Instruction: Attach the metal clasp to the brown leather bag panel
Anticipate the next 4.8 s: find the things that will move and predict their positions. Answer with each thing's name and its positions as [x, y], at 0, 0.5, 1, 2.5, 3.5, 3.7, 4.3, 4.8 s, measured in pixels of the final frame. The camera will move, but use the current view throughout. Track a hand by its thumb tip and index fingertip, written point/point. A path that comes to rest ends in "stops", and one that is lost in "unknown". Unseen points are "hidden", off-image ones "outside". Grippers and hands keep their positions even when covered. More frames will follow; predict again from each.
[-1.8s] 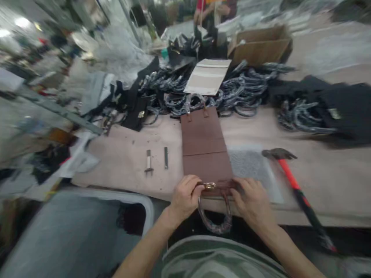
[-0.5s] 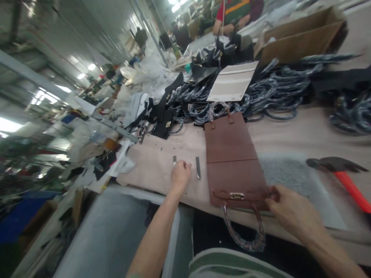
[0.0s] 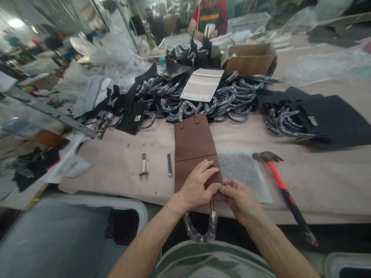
two-pronged metal punch: [144, 165] [144, 165] [144, 165] [144, 165] [144, 165] [144, 165] [145, 162] [183, 157]
left hand: [218, 186]/[220, 171] [209, 189]/[218, 171] [213, 191]/[219, 171] [215, 182]/[219, 170] [214, 181]/[219, 171] [214, 175]/[217, 169] [148, 168]/[143, 172] [188, 161]/[184, 160]
right hand: [220, 187]/[222, 183] [213, 188]/[214, 190] [216, 183]/[213, 178] [223, 187]/[222, 181] [220, 184]/[219, 176] [221, 184]/[221, 179] stops

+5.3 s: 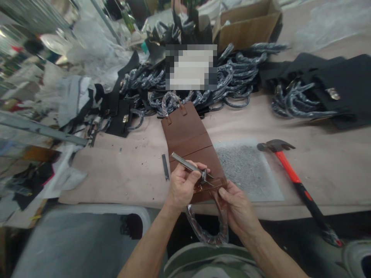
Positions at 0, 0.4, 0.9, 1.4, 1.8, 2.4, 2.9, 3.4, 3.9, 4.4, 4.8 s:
two-pronged metal punch: [191, 167] [191, 166] [194, 165] [200, 170] [204, 173] [203, 170] [202, 169] [207, 174] [210, 177] [213, 182] [214, 184]
left hand: [202, 169]/[197, 169] [201, 168]/[198, 168] [208, 173]/[206, 169] [210, 177]/[211, 173] [211, 179]/[212, 175] [210, 174]/[210, 173] [210, 176]/[210, 174] [212, 180]/[214, 176] [215, 183]/[215, 179] [217, 186]/[217, 182] [217, 188]/[219, 182]
right hand: [218, 189]/[218, 181] [219, 190]/[218, 183] [218, 190]/[218, 184] [217, 191]/[218, 185] [218, 193]/[219, 187] [217, 196]/[219, 190] [217, 195]/[219, 192] [219, 193]/[217, 195] [225, 192]/[230, 203] [248, 197]/[253, 204] [292, 181]/[297, 177]

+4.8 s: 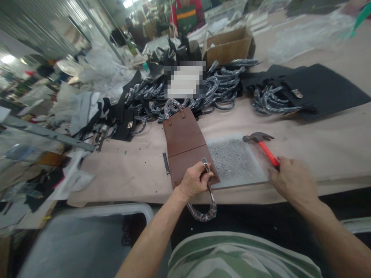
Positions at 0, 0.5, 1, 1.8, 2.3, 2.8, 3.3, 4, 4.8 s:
two-pronged metal punch: [206, 166] [203, 168] [202, 172] [205, 167] [209, 166] [209, 166] [207, 166] [188, 156] [145, 168]
claw hammer with red and black handle: [277, 165] [274, 165] [273, 167] [279, 162] [269, 155] [271, 157] [272, 158] [269, 163] [269, 163]
left hand: [211, 173]/[212, 169] [208, 173]/[210, 171] [209, 174]/[212, 172] [210, 173]/[212, 170] [210, 174]/[211, 172] [211, 174]/[211, 173] [210, 173]/[211, 168] [197, 160]/[198, 159] [151, 169]/[152, 172]
right hand: [273, 164]/[279, 162] [269, 163]/[273, 167] [267, 161]/[272, 167] [268, 149]/[271, 157] [252, 172]/[262, 177] unknown

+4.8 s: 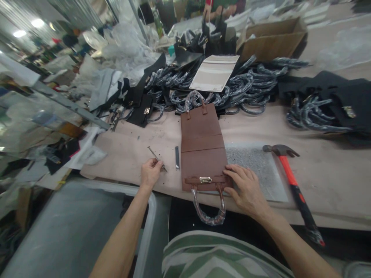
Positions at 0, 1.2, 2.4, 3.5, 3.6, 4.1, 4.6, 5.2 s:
brown leather bag panel with handles: [203, 150] [202, 148] hidden [200, 142] stops
two-pronged metal punch: [157, 158] [166, 157] [200, 160] [200, 154] [202, 154] [202, 154] [202, 156] [206, 151]
left hand: [162, 161]/[162, 163] [169, 161]/[166, 165] [210, 163]/[208, 162] [207, 157]/[207, 156] [208, 157]/[208, 156] [209, 158]/[210, 157] [209, 160]/[210, 158] [213, 152]/[212, 154]

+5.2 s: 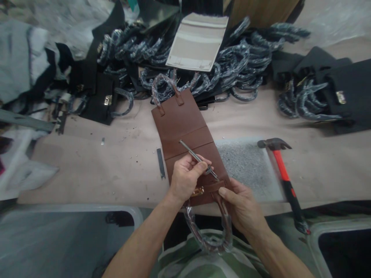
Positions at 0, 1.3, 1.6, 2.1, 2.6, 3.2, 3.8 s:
two-pronged metal punch: [198, 159] [199, 162] [203, 163] [207, 164] [209, 166] [212, 169] [217, 175]
left hand: [208, 161]/[206, 162] [212, 169]/[209, 166] [213, 171]/[214, 167] [215, 172]/[215, 169] [216, 175]/[218, 171] [217, 177]/[220, 174] [221, 183]/[224, 181]
right hand: [219, 189]/[215, 176] [219, 188]/[214, 174] [219, 189]/[216, 179] [224, 193]/[229, 173] [225, 192]/[230, 172] [224, 191]/[226, 173] [243, 193]/[236, 182]

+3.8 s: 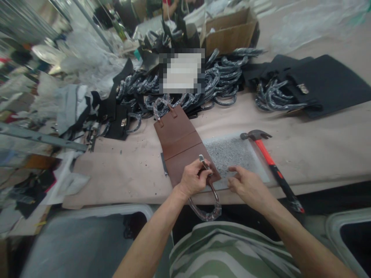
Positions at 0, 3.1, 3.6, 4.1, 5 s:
brown leather bag panel with handles: [184, 150] [184, 150] [184, 150] [184, 151] [193, 145]
two-pronged metal punch: [205, 164] [209, 172] [212, 173] [210, 176] [162, 175]
claw hammer with red and black handle: [272, 164] [261, 190] [284, 156] [288, 160] [288, 160]
left hand: [209, 170]/[210, 167] [212, 175]/[213, 175] [213, 175]/[214, 172] [207, 171]/[209, 169] unknown
right hand: [230, 177]/[226, 171] [276, 193]/[286, 198] [275, 153]/[276, 159] [217, 179]/[209, 167] unknown

